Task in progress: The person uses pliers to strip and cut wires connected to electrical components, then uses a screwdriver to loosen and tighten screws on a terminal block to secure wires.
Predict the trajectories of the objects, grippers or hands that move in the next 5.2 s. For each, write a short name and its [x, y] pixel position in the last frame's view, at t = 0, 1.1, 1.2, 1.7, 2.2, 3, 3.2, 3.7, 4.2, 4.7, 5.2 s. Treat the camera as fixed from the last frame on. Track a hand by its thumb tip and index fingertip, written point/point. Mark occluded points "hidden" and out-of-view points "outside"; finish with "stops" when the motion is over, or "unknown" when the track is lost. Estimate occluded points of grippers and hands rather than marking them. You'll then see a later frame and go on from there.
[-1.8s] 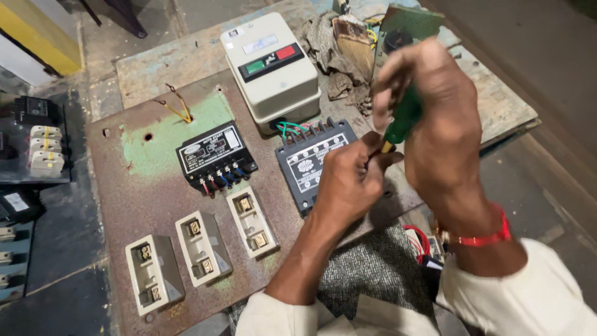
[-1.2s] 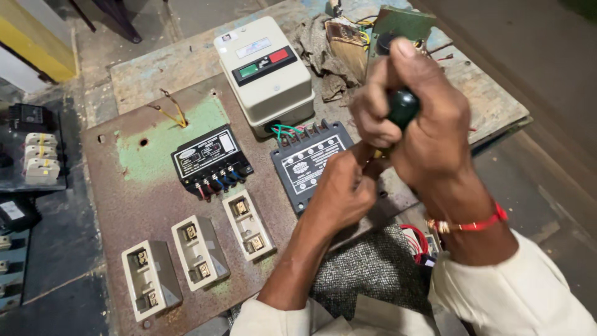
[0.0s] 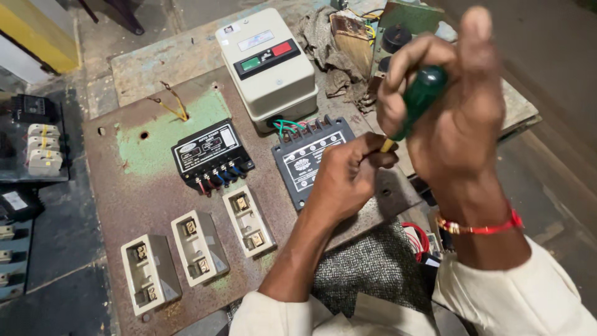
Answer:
green-handled screwdriver with yellow shaft: [405, 121] [404, 118] [407, 120] [409, 113] [441, 106] [377, 129] [363, 129] [327, 148] [288, 179] [271, 183] [267, 187]
left hand: [370, 158]/[393, 144] [390, 151]/[378, 147] [391, 157]/[379, 143] [385, 156]/[387, 143] [295, 183]/[296, 166] [283, 211]/[288, 187] [284, 213]/[288, 187] [286, 210]/[291, 187] [301, 206]/[301, 206] [305, 204]/[302, 194] [301, 205]/[301, 194]
right hand: [478, 23]/[404, 94] [463, 81]/[411, 104] [459, 86]/[408, 103] [380, 115]/[380, 105] [447, 96]/[432, 111] [390, 120]/[378, 133] [367, 119]/[358, 132] [312, 154]/[308, 159] [290, 162]/[282, 159] [269, 123]/[270, 167] [266, 123]/[272, 179]

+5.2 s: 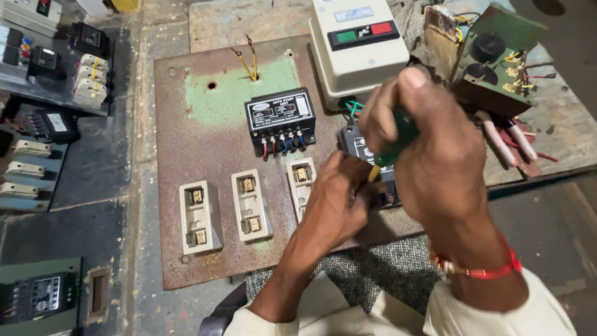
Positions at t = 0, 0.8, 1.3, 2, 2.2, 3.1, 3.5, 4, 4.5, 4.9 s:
green-handled screwdriver with yellow shaft: [389, 149] [395, 147] [407, 138] [416, 136] [398, 143] [415, 141] [400, 132] [399, 134] [399, 146] [465, 127]
left hand: [370, 184]/[374, 173] [375, 178]/[381, 168] [367, 180]/[384, 171] [370, 180]/[390, 164] [373, 173]/[381, 169] [372, 179]/[391, 164] [368, 171]/[383, 160] [368, 175]/[377, 163] [368, 179]/[372, 160] [376, 182]/[377, 154]
right hand: [422, 83]/[391, 144] [469, 91]/[399, 143] [470, 55]/[403, 124] [463, 61]/[405, 130] [466, 74]/[394, 122] [472, 70]/[402, 132] [456, 102]/[385, 119] [384, 163]/[379, 138] [384, 170]/[383, 137] [425, 143]/[431, 120]

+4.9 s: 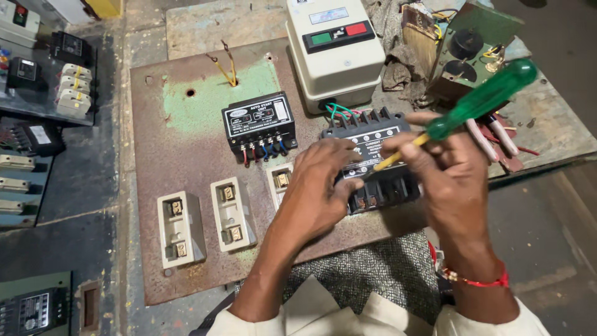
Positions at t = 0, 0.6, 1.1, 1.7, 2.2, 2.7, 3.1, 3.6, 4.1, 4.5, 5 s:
green-handled screwdriver with yellow shaft: [443, 127] [511, 75] [448, 54] [455, 48] [462, 59] [472, 63] [465, 58] [451, 58] [452, 49] [452, 55] [449, 51]
left hand: [359, 187]/[358, 158] [380, 140]/[385, 112] [404, 108]/[409, 100] [412, 109]/[411, 110] [405, 110]/[411, 107] [382, 108]/[395, 98] [381, 117]/[402, 107] [404, 112]/[411, 112] [399, 115]/[410, 110] [398, 114]/[407, 113] [386, 116]/[398, 111]
right hand: [405, 145]/[409, 121] [470, 81]/[484, 71] [420, 78]/[433, 69] [496, 29]/[463, 24] [546, 17]/[487, 43] [558, 21]/[504, 40] [558, 1]/[493, 43] outside/[477, 49] outside/[475, 38] outside/[476, 24] outside/[468, 20]

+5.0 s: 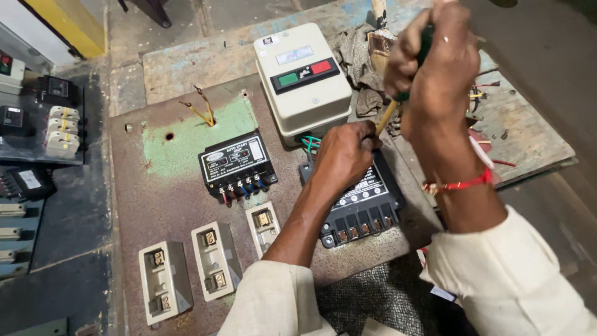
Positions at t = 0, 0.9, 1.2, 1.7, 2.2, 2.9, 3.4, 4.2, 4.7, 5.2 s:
green-handled screwdriver with yellow shaft: [407, 86] [403, 80] [402, 83] [402, 87] [403, 77] [400, 81] [408, 74] [412, 78] [408, 83] [401, 71]
left hand: [364, 143]/[375, 136] [371, 136]/[377, 133] [377, 134]/[380, 138] [378, 134]/[384, 128] [382, 125]/[390, 115] [380, 121]/[397, 107] [382, 121]/[399, 115] [382, 122]/[399, 110] [382, 120]/[393, 106] [393, 120]/[387, 116]
right hand: [457, 2]/[420, 57] [451, 3]/[411, 61] [458, 19]/[414, 75] [430, 28]/[394, 82] [451, 5]/[410, 65] outside/[403, 58] outside/[410, 69] [466, 15]/[402, 62] [469, 16]/[404, 67] [381, 71]/[386, 80]

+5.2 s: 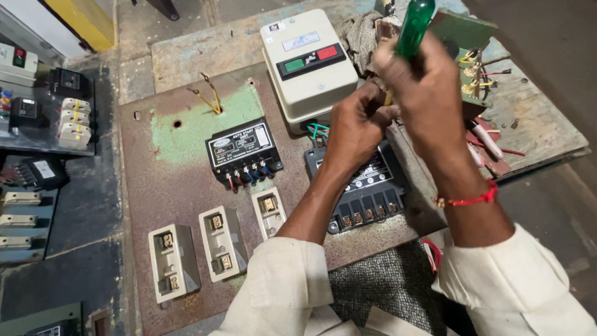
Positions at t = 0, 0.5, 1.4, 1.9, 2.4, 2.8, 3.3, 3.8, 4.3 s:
green-handled screwdriver with yellow shaft: [403, 58] [404, 63] [408, 68] [433, 70] [434, 73] [461, 80] [451, 75] [369, 87] [358, 89]
left hand: [396, 110]/[389, 106] [374, 116]/[391, 111] [381, 117]/[385, 117] [308, 155]/[310, 144] [312, 171]/[301, 144] [318, 174]/[306, 152] [320, 175]/[307, 153] [322, 175]/[311, 156] [326, 178]/[315, 162]
right hand: [382, 58]/[388, 68] [378, 81]/[388, 68] [386, 97]/[386, 84] [401, 97]/[402, 87] [407, 102]/[401, 84] [424, 101]/[425, 85] [414, 92]/[415, 82] [341, 116]/[341, 108] [332, 118]/[334, 108]

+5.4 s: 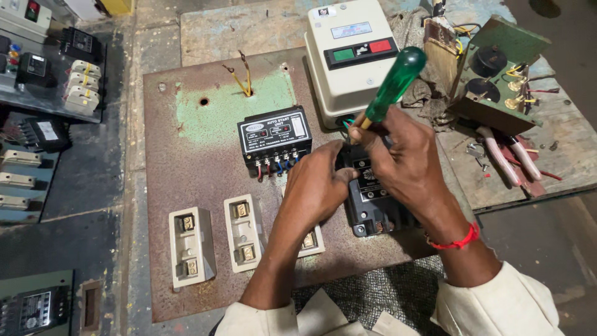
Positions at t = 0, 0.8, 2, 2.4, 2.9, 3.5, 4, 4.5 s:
green-handled screwdriver with yellow shaft: [378, 107] [372, 92] [373, 85] [375, 91] [385, 82] [354, 89] [361, 84] [369, 82]
left hand: [355, 173]/[342, 146] [345, 144]/[354, 136] [359, 129]/[365, 117] [366, 125]/[376, 116] [362, 125]/[373, 122] [344, 135]/[351, 122] [348, 133]/[355, 129] [350, 131]/[362, 117]
right hand: [356, 130]/[360, 124] [342, 123]/[354, 105] [439, 22]/[381, 97] [445, 19]/[384, 87] [451, 19]/[380, 79] [346, 105]/[361, 65] [356, 112]/[359, 81] [361, 113]/[358, 92]

